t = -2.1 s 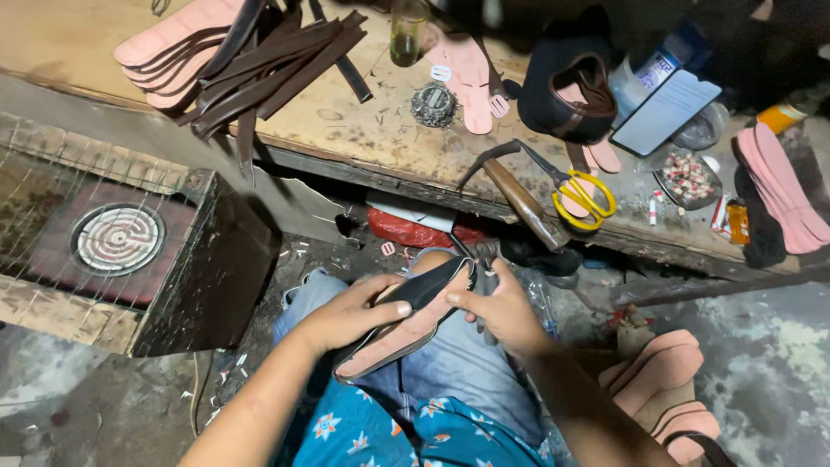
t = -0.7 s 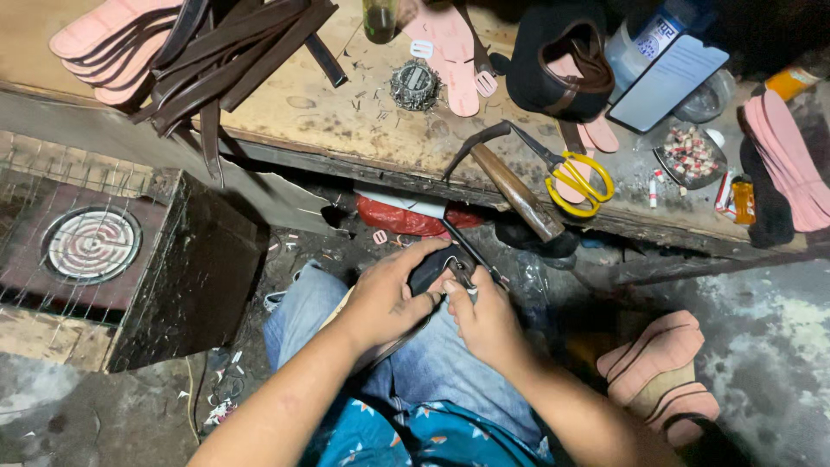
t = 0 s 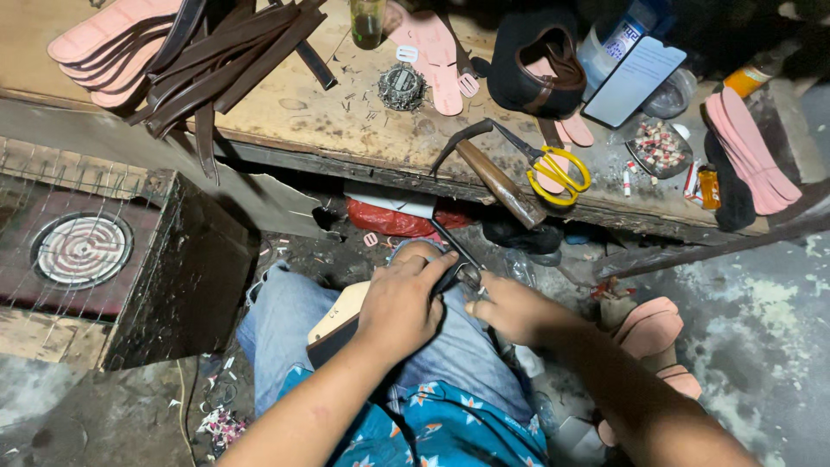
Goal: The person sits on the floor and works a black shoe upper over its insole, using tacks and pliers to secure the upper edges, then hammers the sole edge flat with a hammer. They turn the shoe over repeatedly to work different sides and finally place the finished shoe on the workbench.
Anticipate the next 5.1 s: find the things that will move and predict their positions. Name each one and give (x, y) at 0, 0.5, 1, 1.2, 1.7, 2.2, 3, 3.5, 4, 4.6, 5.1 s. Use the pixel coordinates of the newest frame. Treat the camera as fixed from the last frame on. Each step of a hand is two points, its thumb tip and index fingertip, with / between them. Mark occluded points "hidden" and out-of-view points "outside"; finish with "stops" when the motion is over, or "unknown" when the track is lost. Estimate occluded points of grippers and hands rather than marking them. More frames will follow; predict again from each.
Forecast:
black shoe with pink insole on a last: (383, 309) (392, 284) (391, 289) (384, 289) (385, 292) (385, 297) (381, 291) (376, 303) (379, 304) stops
metal pincer pliers: (482, 291) (464, 275) (467, 272) (461, 278) (452, 289) (451, 302) (457, 291) (463, 289) (462, 289) (464, 302) (463, 300)
left hand: (434, 302)/(453, 254) (427, 278)/(435, 232) (428, 272)/(428, 236) (428, 280)/(434, 241) (425, 281)/(432, 241) (432, 276)/(441, 245) (428, 280)/(432, 241) (431, 282)/(424, 268) (436, 278)/(426, 273) (441, 292)/(433, 279) (438, 290)/(431, 276)
right hand: (471, 308)/(468, 285) (440, 279)/(460, 262) (454, 283)/(459, 272) (455, 292)/(460, 274) (443, 288)/(450, 279) (451, 330)/(459, 303) (443, 296)/(455, 287) (456, 309)/(461, 290) (462, 308)/(464, 294) (468, 320)/(471, 303) (459, 311)/(462, 301)

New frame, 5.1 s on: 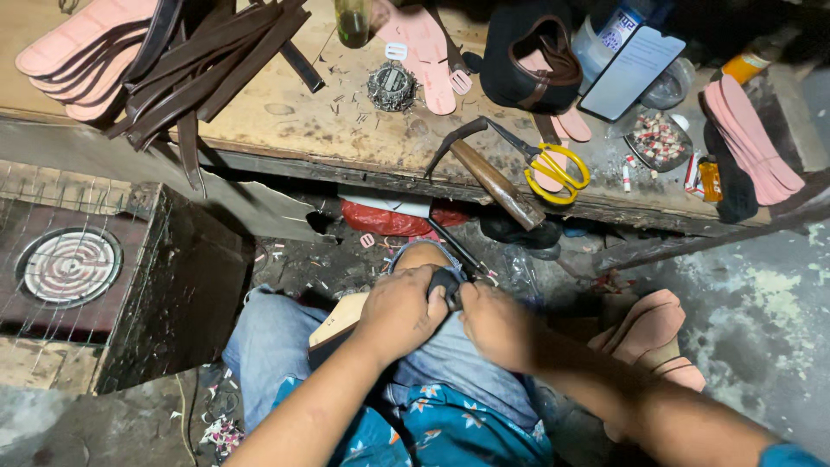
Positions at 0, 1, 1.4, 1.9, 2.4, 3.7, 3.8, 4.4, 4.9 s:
black shoe with pink insole on a last: (381, 318) (384, 325) (384, 307) (385, 320) (380, 308) (386, 310) (386, 305) (392, 309) (395, 303)
metal pincer pliers: (467, 301) (470, 319) (465, 297) (471, 316) (462, 298) (466, 311) (458, 308) (470, 303) (457, 333)
left hand: (441, 294)/(433, 279) (450, 312)/(442, 292) (447, 287)/(441, 278) (453, 311)/(446, 286) (444, 287)/(441, 276) (447, 296)/(447, 282) (446, 284)/(451, 272) (437, 292)/(443, 270) (438, 289)/(448, 268)
right hand: (463, 312)/(466, 302) (479, 339)/(481, 319) (467, 320)/(471, 304) (482, 335)/(486, 319) (466, 318)/(469, 302) (465, 329)/(475, 319) (464, 319)/(470, 312) (461, 328)/(453, 315) (427, 348)/(450, 352)

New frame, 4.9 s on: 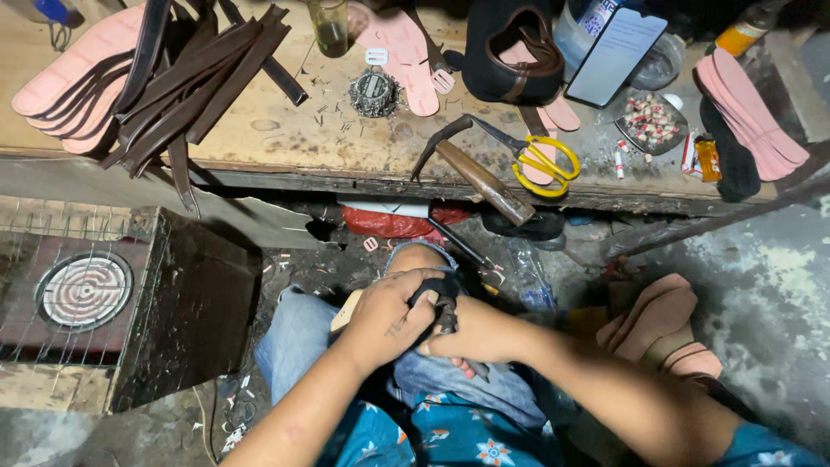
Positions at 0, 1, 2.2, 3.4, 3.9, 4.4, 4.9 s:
black shoe with pink insole on a last: (389, 315) (397, 310) (395, 305) (384, 333) stops
metal pincer pliers: (458, 340) (473, 391) stops
wooden-handled cobbler's hammer: (475, 173) (472, 170) (507, 296) (528, 240) (408, 291) (431, 296) (404, 297)
left hand: (430, 299)/(441, 277) (439, 306)/(435, 296) (437, 298)/(420, 296) (326, 227)/(385, 254) (305, 229)/(383, 248) (311, 231)/(385, 246) (315, 223)/(382, 244)
right hand: (427, 357)/(451, 360) (478, 200)/(494, 177) (495, 313)/(495, 318) (440, 299)/(453, 277) (433, 327)/(448, 307) (428, 330)/(439, 299) (432, 322)/(447, 310)

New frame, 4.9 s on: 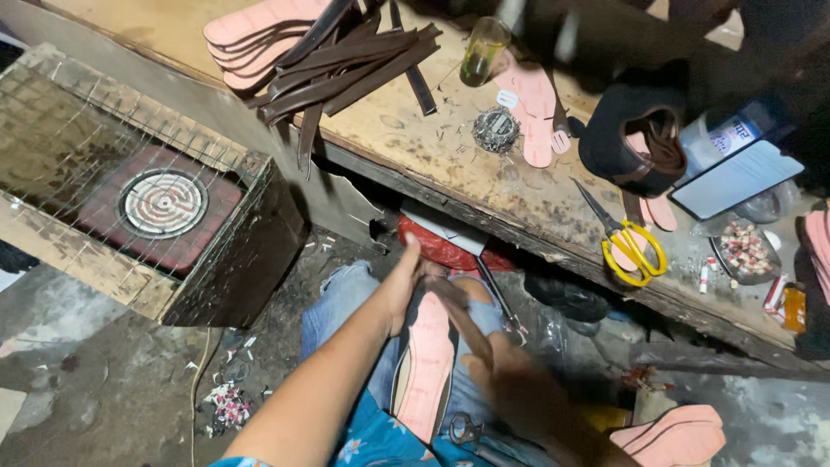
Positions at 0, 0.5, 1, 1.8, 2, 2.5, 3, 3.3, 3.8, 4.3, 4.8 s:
black shoe with pink insole on a last: (424, 355) (394, 332) (378, 349) (427, 328) (425, 329) (428, 331) (430, 345) (424, 349) (430, 343) (380, 358) (296, 329)
wooden-handled cobbler's hammer: (471, 330) (573, 342) (484, 357) (550, 352) (545, 351) (585, 356) (597, 363) (549, 391) (578, 373) (511, 358) (468, 290)
left hand: (401, 228)/(449, 269) (420, 323)/(420, 286) (413, 340)/(412, 299) (470, 345)/(471, 309) (474, 349)/(472, 311) (473, 350)/(470, 314) (477, 367)/(485, 326) (474, 367)/(481, 332) (474, 366)/(479, 330) (394, 362)/(387, 311) (291, 338)/(272, 298)
right hand: (482, 362)/(498, 357) (553, 356)/(547, 336) (490, 377)/(490, 332) (551, 383)/(561, 343) (541, 379)/(550, 334) (577, 380)/(589, 337) (589, 390)/(605, 346) (543, 423)/(543, 380) (573, 398)/(586, 352) (513, 381)/(520, 326) (464, 315)/(477, 271)

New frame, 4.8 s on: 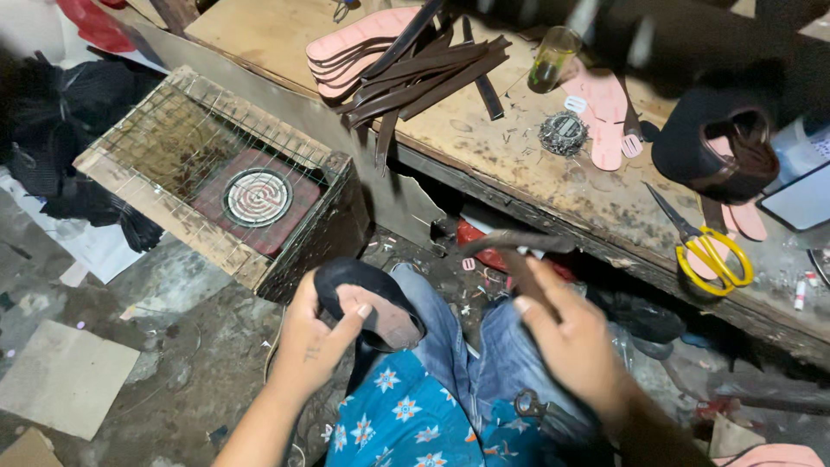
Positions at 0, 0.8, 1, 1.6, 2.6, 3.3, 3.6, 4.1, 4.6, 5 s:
black shoe with pink insole on a last: (368, 306) (396, 266) (399, 271) (475, 343) (443, 345) (436, 351) (422, 348) (426, 342) (426, 325) (426, 318)
wooden-handled cobbler's hammer: (529, 282) (633, 236) stops
left hand: (364, 313)/(350, 277) (407, 292)/(378, 234) (409, 297)/(386, 235) (424, 343)/(460, 309) (443, 324)/(447, 305) (444, 336)/(435, 255) (434, 306)/(427, 250) (438, 301)/(419, 252) (442, 323)/(424, 244) (444, 346)/(420, 259)
right hand: (523, 308)/(538, 265) (446, 294)/(447, 282) (448, 294)/(442, 278) (544, 291)/(538, 230) (477, 268)/(459, 265) (454, 278)/(427, 285) (451, 283)/(448, 263) (432, 256)/(432, 256) (448, 299)/(447, 276) (465, 355)/(473, 310)

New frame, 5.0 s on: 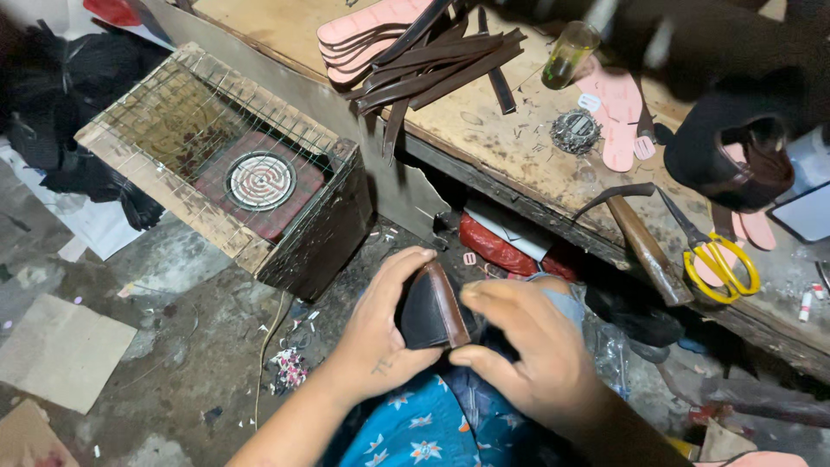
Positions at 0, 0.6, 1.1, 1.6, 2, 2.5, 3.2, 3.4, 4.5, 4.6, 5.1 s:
black shoe with pink insole on a last: (431, 314) (435, 297) (469, 306) (480, 291) (450, 250) (433, 268) (429, 232) (473, 259) (461, 323) stops
metal pincer pliers: hidden (558, 407) (505, 368) (523, 338) (489, 287) (469, 338) (465, 293) (517, 341) (520, 391) (521, 393) (531, 395)
left hand: (447, 342)/(427, 253) (448, 323)/(434, 241) (473, 327)/(471, 252) (468, 321)/(480, 234) (458, 281)/(445, 193) (440, 298)/(430, 211) (444, 266)/(429, 172) (483, 289)/(505, 207) (522, 325)/(536, 298) (522, 328)/(533, 298) (525, 334)/(533, 302)
right hand: (468, 352)/(479, 308) (546, 415)/(548, 390) (495, 390)/(482, 336) (511, 349)/(519, 326) (455, 276)/(479, 260) (471, 346)/(451, 323) (452, 280)/(452, 269) (507, 312)/(485, 308) (531, 391)/(508, 363) (534, 388)/(506, 363) (538, 389)/(507, 385)

